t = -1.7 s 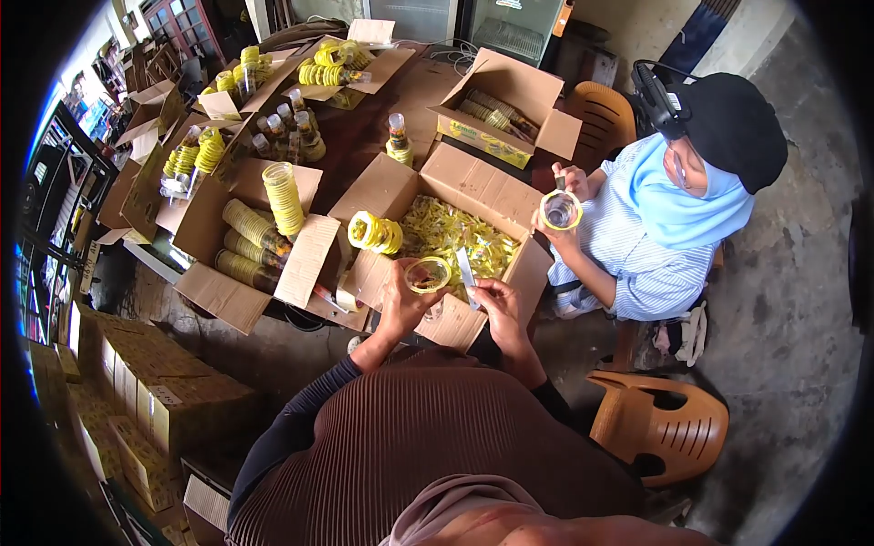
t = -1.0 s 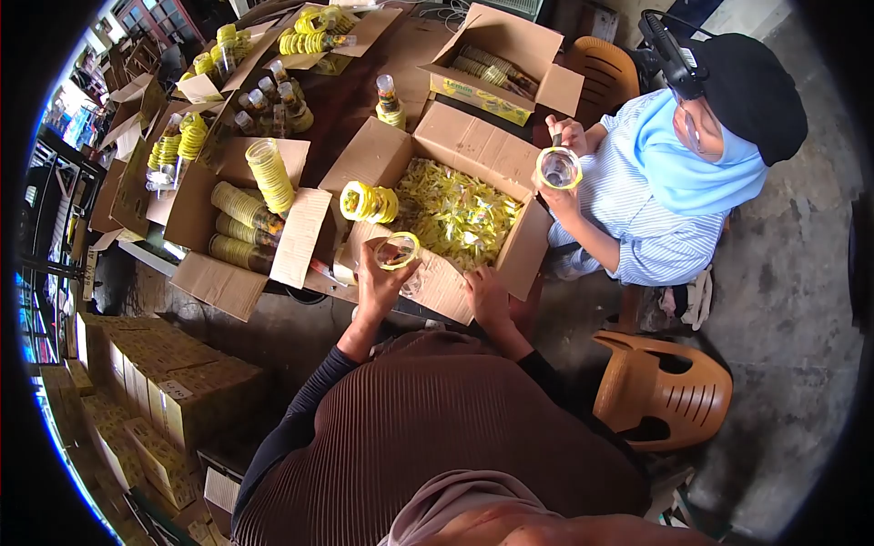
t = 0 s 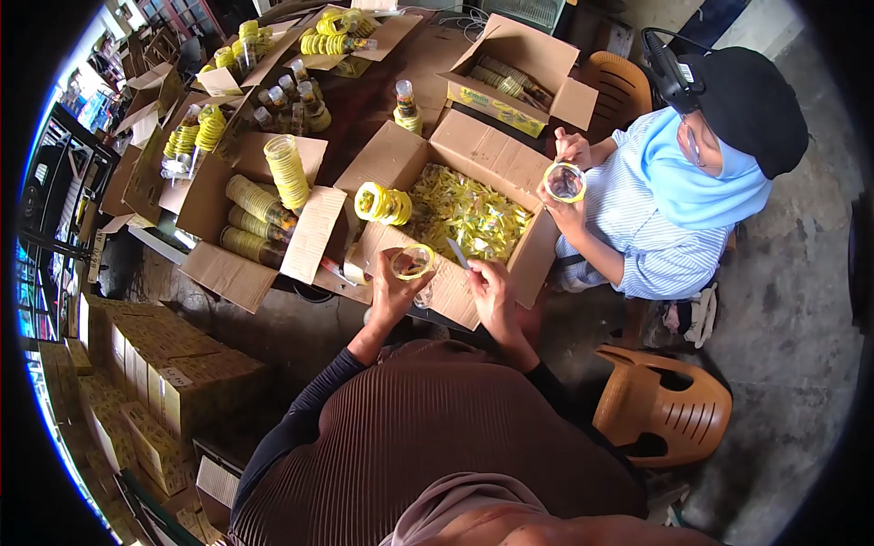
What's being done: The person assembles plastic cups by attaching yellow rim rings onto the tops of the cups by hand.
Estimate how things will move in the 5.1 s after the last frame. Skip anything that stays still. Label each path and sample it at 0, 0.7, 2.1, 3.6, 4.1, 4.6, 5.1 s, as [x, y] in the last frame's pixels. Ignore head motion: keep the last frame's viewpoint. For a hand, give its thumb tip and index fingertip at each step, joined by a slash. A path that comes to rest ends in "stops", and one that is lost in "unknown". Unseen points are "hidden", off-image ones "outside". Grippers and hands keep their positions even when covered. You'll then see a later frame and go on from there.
clear plastic cup with yellow rim: [412, 262] [403, 239] [386, 224] [394, 210] [390, 208] [397, 215] [405, 215]
small metal knife: [460, 257] hidden [397, 214] hidden hidden hidden hidden
left hand: [431, 272]/[401, 246] [416, 248]/[389, 221] [390, 234]/[368, 213] [403, 224]/[398, 194] [397, 222]/[395, 192] [405, 233]/[397, 212] [403, 233]/[405, 222]
right hand: [469, 271]/[471, 262] [429, 257]/[430, 247] [402, 234]/[401, 227] [413, 223]/[414, 218] [416, 221]/[417, 218] [420, 227]/[421, 221] [430, 237]/[431, 228]

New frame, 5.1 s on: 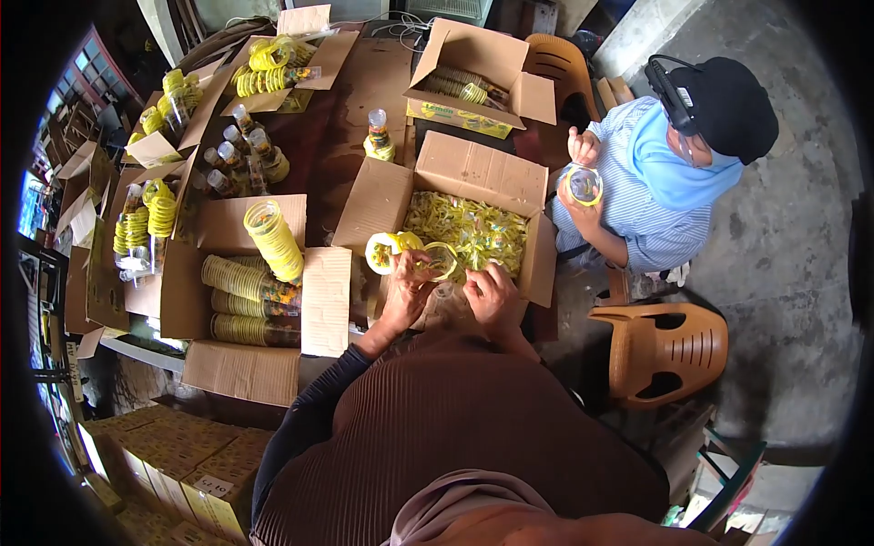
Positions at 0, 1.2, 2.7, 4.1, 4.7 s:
clear plastic cup with yellow rim: [436, 262] [442, 279] [446, 274] stops
right hand: [469, 278]/[470, 270] [467, 285]/[467, 278] [477, 282]/[480, 279] [483, 283]/[486, 280] [473, 283]/[475, 278]

